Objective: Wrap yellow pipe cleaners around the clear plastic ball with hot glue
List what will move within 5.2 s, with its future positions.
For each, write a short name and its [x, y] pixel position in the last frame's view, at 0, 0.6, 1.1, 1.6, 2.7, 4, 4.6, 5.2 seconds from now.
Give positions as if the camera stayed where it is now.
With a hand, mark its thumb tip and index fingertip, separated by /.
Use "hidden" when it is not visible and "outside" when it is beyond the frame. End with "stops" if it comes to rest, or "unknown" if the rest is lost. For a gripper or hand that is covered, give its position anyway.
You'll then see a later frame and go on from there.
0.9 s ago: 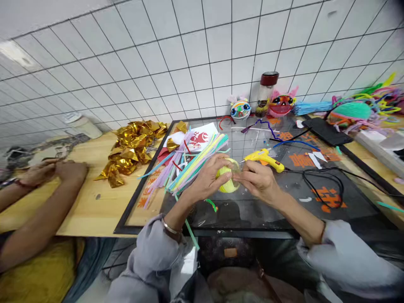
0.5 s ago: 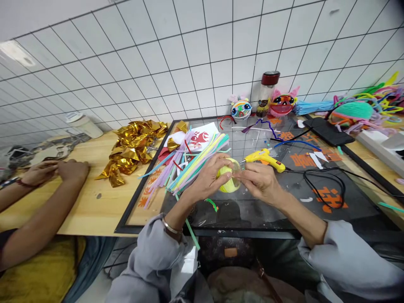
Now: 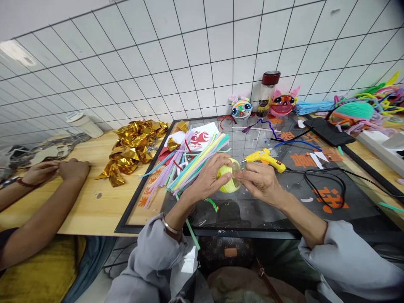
clear plastic ball wrapped in yellow pipe cleaners: [229, 176] [229, 176] [229, 177] [230, 177] [230, 177] [229, 176] [227, 175] [222, 171]
left hand: [231, 173]/[231, 170] [229, 170]/[228, 161] [227, 171]/[229, 161] [227, 171]/[229, 162] [227, 171]/[233, 169] [224, 167]/[228, 170] [224, 166]/[226, 167] [218, 165]/[217, 161]
right hand: [239, 176]/[234, 177] [240, 176]/[234, 179] [236, 180]/[232, 172] [236, 181]/[231, 171] [235, 179]/[234, 180] [238, 179]/[232, 181] [239, 179]/[228, 178] [241, 169]/[236, 157]

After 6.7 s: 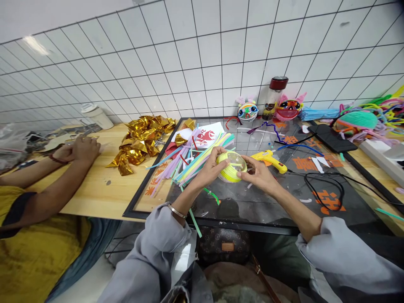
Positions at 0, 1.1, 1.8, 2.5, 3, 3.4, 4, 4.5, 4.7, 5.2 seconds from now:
left hand: [228, 161]/[225, 154] [231, 162]/[228, 159] [235, 167]/[231, 159] [236, 178]/[233, 160] [236, 178]/[234, 160] [236, 178]/[234, 161] [235, 177]/[230, 159] [235, 177]/[232, 163] stops
right hand: [235, 174]/[236, 158] [239, 172]/[234, 167] [238, 172]/[233, 167] [245, 169]/[234, 164] [247, 167]/[235, 165] stops

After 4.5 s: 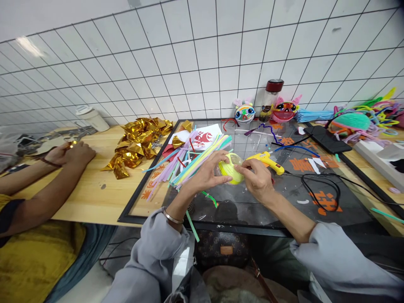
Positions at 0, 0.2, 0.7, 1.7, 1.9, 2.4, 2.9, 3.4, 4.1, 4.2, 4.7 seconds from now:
left hand: [233, 179]/[229, 165] [233, 180]/[229, 166] [232, 179]/[230, 165] [229, 165]/[225, 160] [226, 162]/[223, 161] [224, 161]/[225, 161] [239, 188]/[232, 160] [240, 190]/[234, 159] [234, 180]/[232, 159] stops
right hand: [242, 170]/[233, 169] [242, 170]/[234, 169] [243, 170]/[234, 168] [242, 170]/[231, 169] [242, 171]/[231, 170] [243, 170]/[231, 169] [243, 169]/[232, 167] [245, 168]/[232, 165] [244, 167]/[232, 164] [244, 167]/[232, 163] [244, 167]/[235, 159]

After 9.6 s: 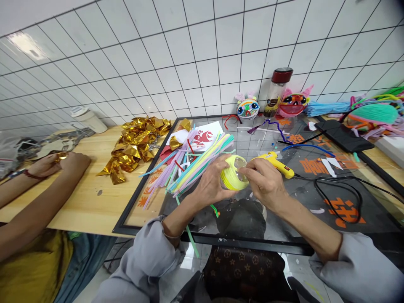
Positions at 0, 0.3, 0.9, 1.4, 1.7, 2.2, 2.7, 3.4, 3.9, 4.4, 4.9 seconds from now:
left hand: [240, 189]/[232, 168] [239, 189]/[234, 168] [238, 189]/[234, 168] [239, 189]/[235, 162] [238, 188]/[235, 164] [239, 191]/[237, 166] [239, 191]/[238, 166] [241, 190]/[238, 160] [241, 192]/[240, 163] stops
right hand: [248, 172]/[237, 173] [249, 171]/[237, 174] [248, 172]/[235, 173] [247, 172]/[235, 173] [247, 172]/[237, 171] [247, 173]/[243, 172] stops

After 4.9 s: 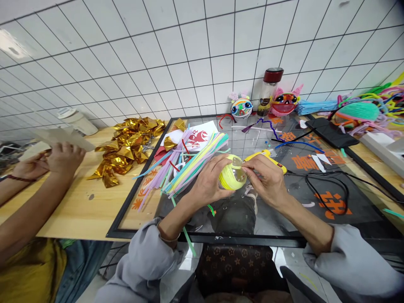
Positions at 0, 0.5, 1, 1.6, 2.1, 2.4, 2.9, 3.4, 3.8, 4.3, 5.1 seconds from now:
yellow hot glue gun: [266, 157] [266, 157] [264, 158] [269, 144] [260, 149] stops
left hand: [235, 189]/[233, 162] [233, 188]/[232, 160] [230, 185]/[224, 157] [231, 187]/[225, 157] [233, 189]/[229, 160] stops
right hand: [244, 168]/[239, 171] [249, 158]/[247, 165] [258, 163]/[270, 162] [267, 154]/[274, 145] [259, 159]/[266, 151] [258, 159]/[265, 152] [259, 160]/[265, 153] [260, 159]/[265, 153] stops

